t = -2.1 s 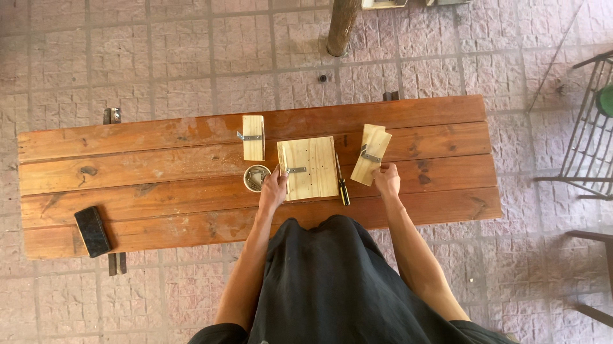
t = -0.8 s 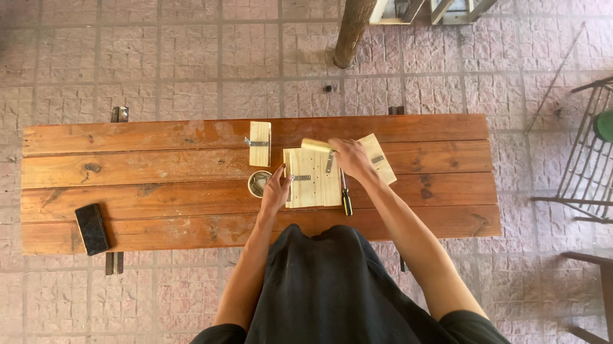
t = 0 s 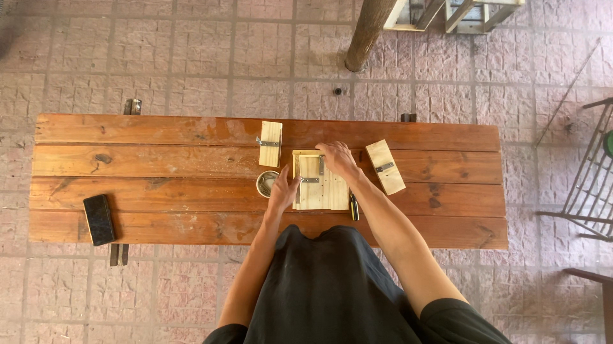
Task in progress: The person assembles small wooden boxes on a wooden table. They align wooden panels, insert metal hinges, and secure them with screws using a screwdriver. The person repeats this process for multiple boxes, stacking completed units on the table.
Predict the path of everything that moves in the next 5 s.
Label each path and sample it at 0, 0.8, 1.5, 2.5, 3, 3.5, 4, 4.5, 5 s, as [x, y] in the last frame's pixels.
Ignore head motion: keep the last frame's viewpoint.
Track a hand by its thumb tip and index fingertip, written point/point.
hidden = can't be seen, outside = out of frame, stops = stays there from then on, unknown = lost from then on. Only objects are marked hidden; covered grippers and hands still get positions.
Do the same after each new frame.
left hand: [301, 178]/[292, 165] [294, 152]/[298, 147] [294, 152]/[300, 150] [294, 152]/[299, 150] [300, 155]/[301, 149] [301, 154]/[303, 149] [305, 150]/[308, 150] stops
right hand: [324, 157]/[316, 149] [329, 189]/[321, 176] stops

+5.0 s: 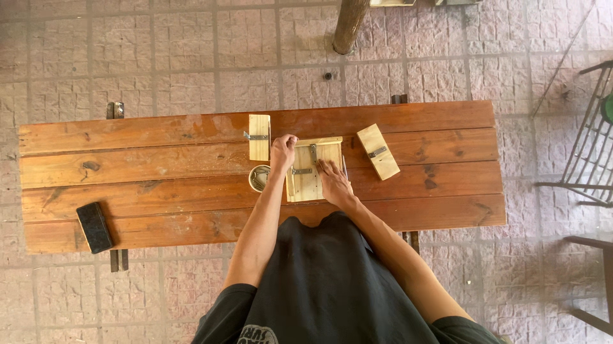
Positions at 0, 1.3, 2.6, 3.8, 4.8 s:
black and yellow screwdriver: [345, 167] [345, 167] [347, 182] stops
left hand: [295, 139]/[299, 141] [265, 183]/[267, 178] [262, 174]/[260, 176] [314, 160]/[317, 164] [316, 161]/[318, 166]
right hand: [325, 183]/[316, 164] [300, 197]/[299, 195] [347, 189]/[346, 189] [360, 185]/[356, 186] [353, 191]/[358, 189]

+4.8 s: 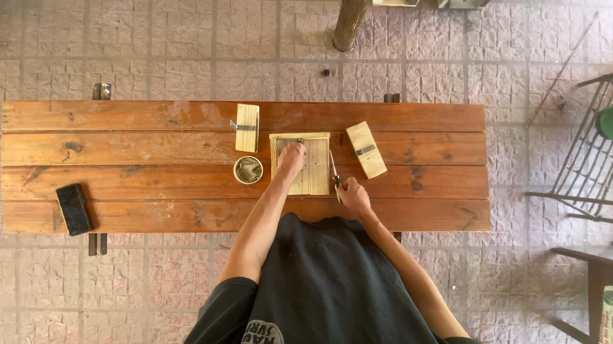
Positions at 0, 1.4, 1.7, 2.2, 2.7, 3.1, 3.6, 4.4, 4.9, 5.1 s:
black and yellow screwdriver: [336, 181] [315, 144] [313, 142] [310, 143] stops
left hand: [303, 156]/[305, 161] [298, 158]/[305, 160] [298, 158]/[304, 159] [306, 154]/[308, 160] [297, 161]/[303, 162] [297, 144]/[304, 141] [313, 141]/[307, 135] [307, 140]/[309, 134] [315, 142]/[307, 136] [305, 139]/[312, 134]
right hand: [338, 189]/[343, 187] [314, 144]/[315, 140] [309, 142]/[311, 138] [305, 152]/[309, 148] [304, 151]/[313, 153] [300, 151]/[310, 152] [302, 147]/[306, 148] stops

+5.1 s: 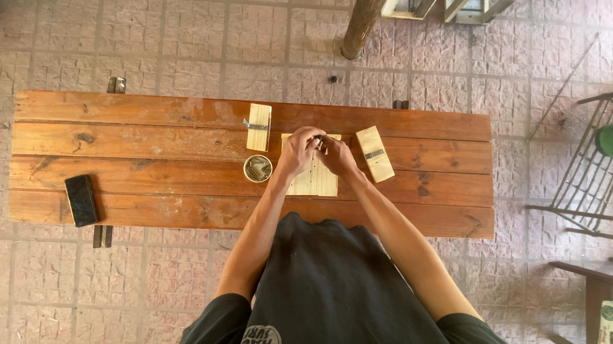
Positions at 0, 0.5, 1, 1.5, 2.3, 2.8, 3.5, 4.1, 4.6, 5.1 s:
right hand: [313, 151]/[318, 146] [312, 150]/[317, 145] [309, 154]/[317, 152] [311, 150]/[317, 152] [320, 150]/[322, 160] [316, 146]/[319, 152] stops

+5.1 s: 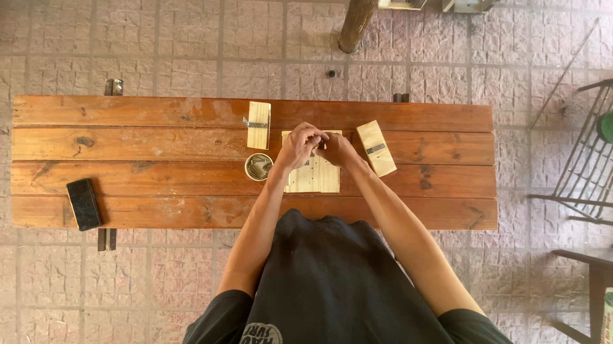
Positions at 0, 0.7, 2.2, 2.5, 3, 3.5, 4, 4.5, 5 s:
left hand: [321, 139]/[326, 138] [323, 142]/[324, 137] [321, 138]/[319, 132] [320, 140]/[314, 134] [320, 142]/[325, 131] [319, 140]/[336, 133] [290, 128]/[289, 120] [288, 144]/[284, 142] [291, 146]/[287, 142]
right hand: [313, 150]/[317, 147] [314, 151]/[318, 147] [312, 146]/[319, 145] [314, 143]/[319, 146] [311, 147]/[316, 144] [310, 149]/[319, 149] [312, 147]/[316, 143] [326, 152]/[333, 158] [321, 149]/[320, 148]

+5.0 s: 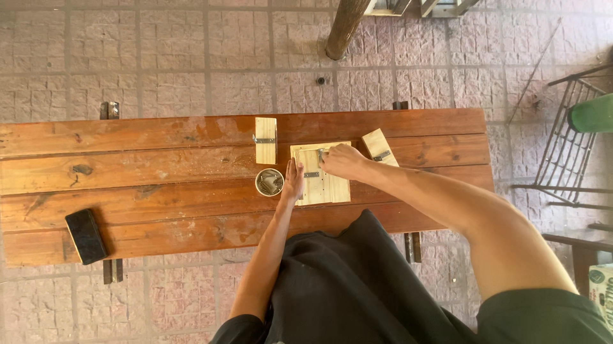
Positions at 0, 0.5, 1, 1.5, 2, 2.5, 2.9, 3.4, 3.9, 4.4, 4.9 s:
right hand: [332, 163]/[330, 162] [342, 166]/[343, 172] [339, 168]/[346, 172] [335, 164]/[338, 169] [329, 170]/[336, 175] [331, 161]/[335, 167] [337, 158]/[338, 164] [339, 169]/[342, 168] [334, 160]/[337, 166] [331, 164]/[340, 173] [330, 160]/[337, 166]

